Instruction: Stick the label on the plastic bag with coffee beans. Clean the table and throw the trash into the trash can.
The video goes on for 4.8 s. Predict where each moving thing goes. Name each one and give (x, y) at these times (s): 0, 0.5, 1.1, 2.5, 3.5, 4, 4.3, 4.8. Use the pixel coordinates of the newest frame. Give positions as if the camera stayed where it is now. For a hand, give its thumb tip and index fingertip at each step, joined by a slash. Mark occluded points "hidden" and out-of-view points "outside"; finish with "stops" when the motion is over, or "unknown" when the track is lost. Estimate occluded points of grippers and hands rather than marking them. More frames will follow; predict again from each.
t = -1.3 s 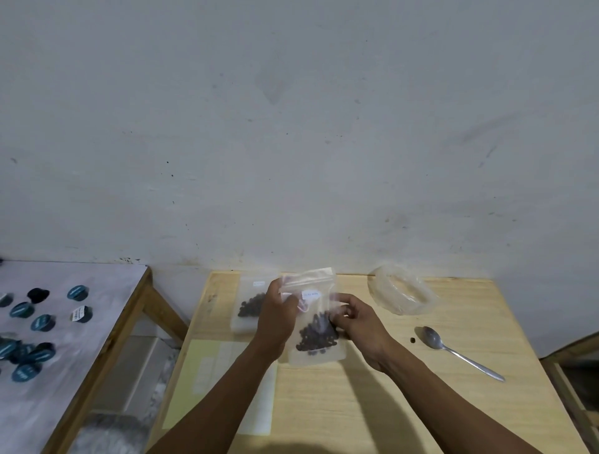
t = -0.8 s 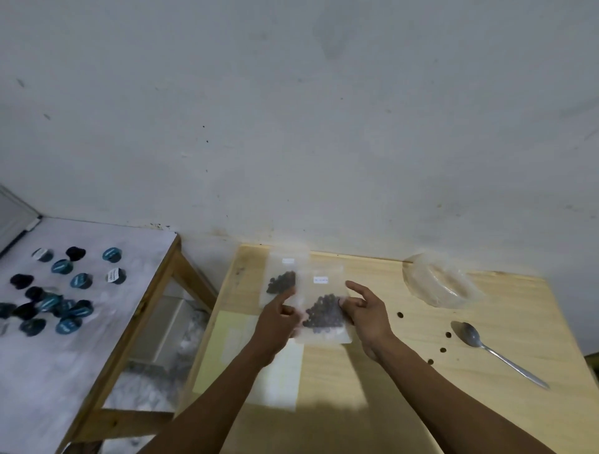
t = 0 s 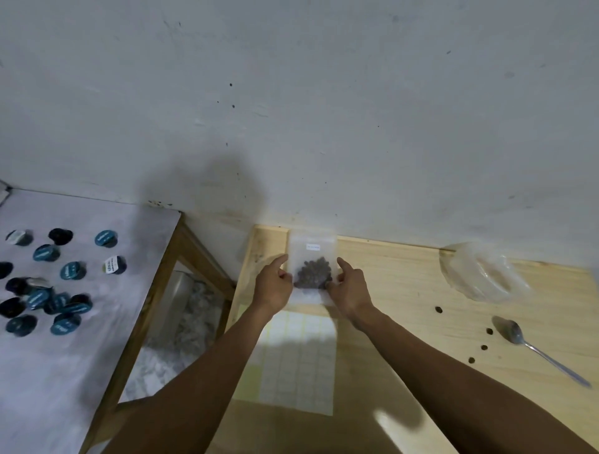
loose coffee beans: (480, 344) (480, 344) (480, 344) (461, 353) (490, 366) (507, 374) hidden hidden
left hand: (286, 274)/(287, 255) (292, 271)/(291, 259) (414, 350)/(404, 318) (409, 354)/(400, 323) stops
right hand: (327, 282)/(339, 257) (351, 290)/(358, 268) (495, 363)/(496, 334) (470, 358)/(451, 350) (454, 357)/(455, 364) (500, 355)/(502, 354) (469, 365)/(469, 361) (473, 369)/(478, 371)

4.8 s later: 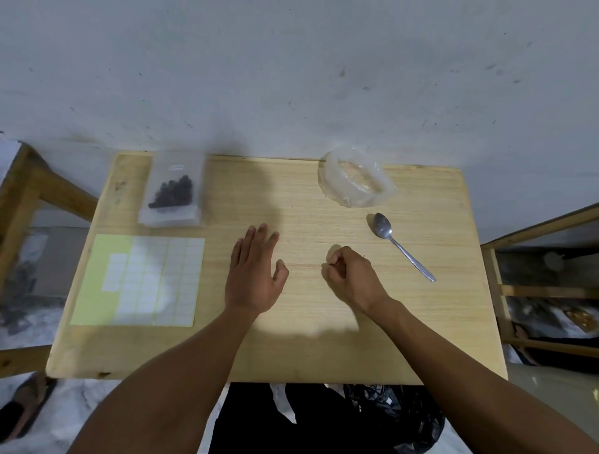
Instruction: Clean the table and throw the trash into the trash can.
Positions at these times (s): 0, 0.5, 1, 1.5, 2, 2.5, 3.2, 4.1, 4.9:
empty crumpled clear plastic bag: (358, 177) (358, 177) (358, 177) (358, 177) (358, 177) (358, 177) (357, 173) (530, 432) (438, 439)
left hand: (278, 263)/(273, 236) (295, 287)/(298, 264) (387, 353)/(397, 338) (390, 353)/(400, 334) (389, 357)/(398, 334) (315, 307)/(312, 276) (307, 302)/(301, 270) (425, 381)/(403, 331) (425, 374)/(409, 321)
right hand: (329, 267)/(333, 267) (368, 356)/(364, 359) outside/(427, 453) (422, 427)/(419, 416) (472, 432)/(463, 425) (421, 318)/(419, 303) (371, 199)/(370, 191) outside outside/(448, 451)

